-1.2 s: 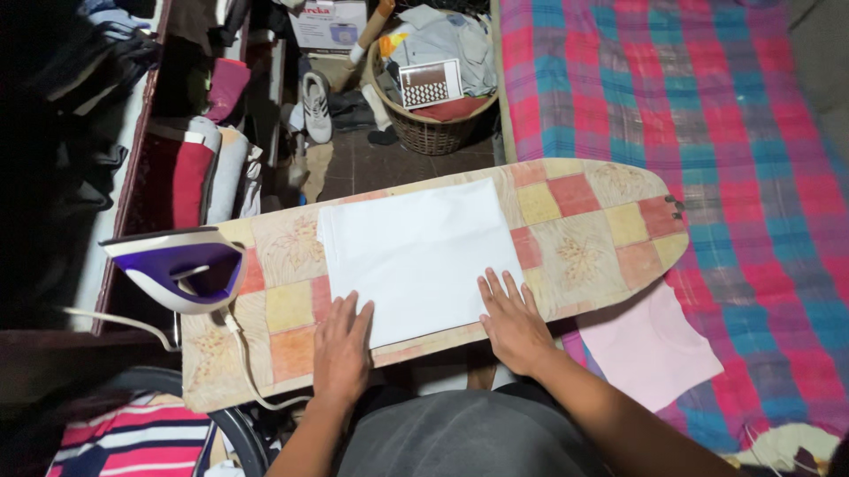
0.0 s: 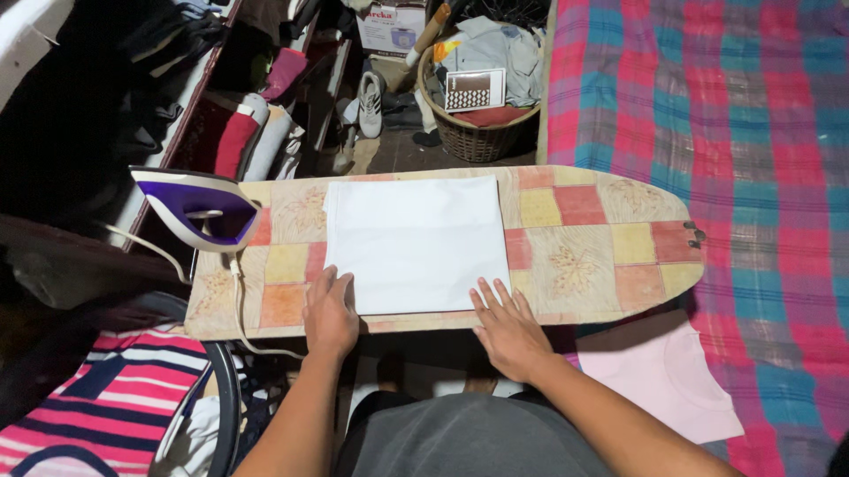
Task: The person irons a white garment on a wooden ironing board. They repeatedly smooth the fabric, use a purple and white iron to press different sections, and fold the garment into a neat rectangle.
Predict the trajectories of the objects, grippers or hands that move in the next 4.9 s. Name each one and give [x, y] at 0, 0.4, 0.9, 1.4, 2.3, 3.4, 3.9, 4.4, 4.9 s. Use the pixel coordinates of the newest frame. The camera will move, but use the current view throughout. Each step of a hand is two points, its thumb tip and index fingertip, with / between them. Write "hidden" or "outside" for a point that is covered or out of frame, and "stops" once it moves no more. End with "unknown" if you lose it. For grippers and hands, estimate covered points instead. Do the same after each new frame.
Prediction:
purple and white iron: [202, 209] [202, 209] [202, 209] [189, 206] [202, 263] [486, 304] [498, 298] [482, 296] [475, 303]
left hand: [346, 299]/[349, 277] [342, 307]/[347, 281] [257, 278]/[228, 273] [232, 236]/[193, 235] [219, 245]/[223, 260] [421, 283]/[419, 263] [354, 309]/[365, 270] [349, 309]/[354, 270] [347, 306]/[353, 268]
right hand: [476, 329]/[474, 290] [496, 329]/[505, 291] [410, 312]/[417, 274] [412, 313]/[423, 277] [341, 282]/[352, 242] [485, 283]/[493, 262] [497, 275]/[504, 258] [482, 274]/[492, 256] [469, 284]/[473, 262]

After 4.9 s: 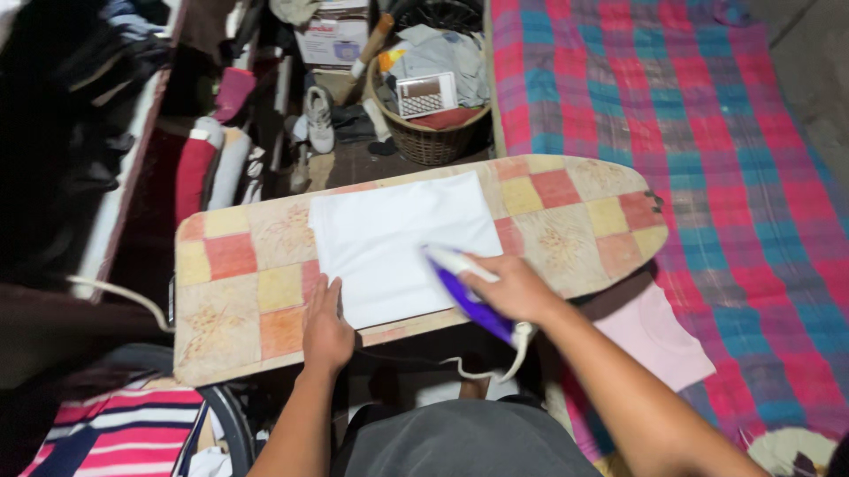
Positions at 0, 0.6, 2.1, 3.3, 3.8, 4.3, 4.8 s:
purple and white iron: [474, 293] [385, 313] [382, 310] [486, 289] [470, 282] [512, 284] [526, 272]
right hand: [463, 277]/[461, 256] [369, 308]/[367, 291] [370, 301]/[371, 283] [480, 265]/[473, 250] [459, 256]/[460, 243] [506, 257]/[504, 246] [515, 249]/[507, 233]

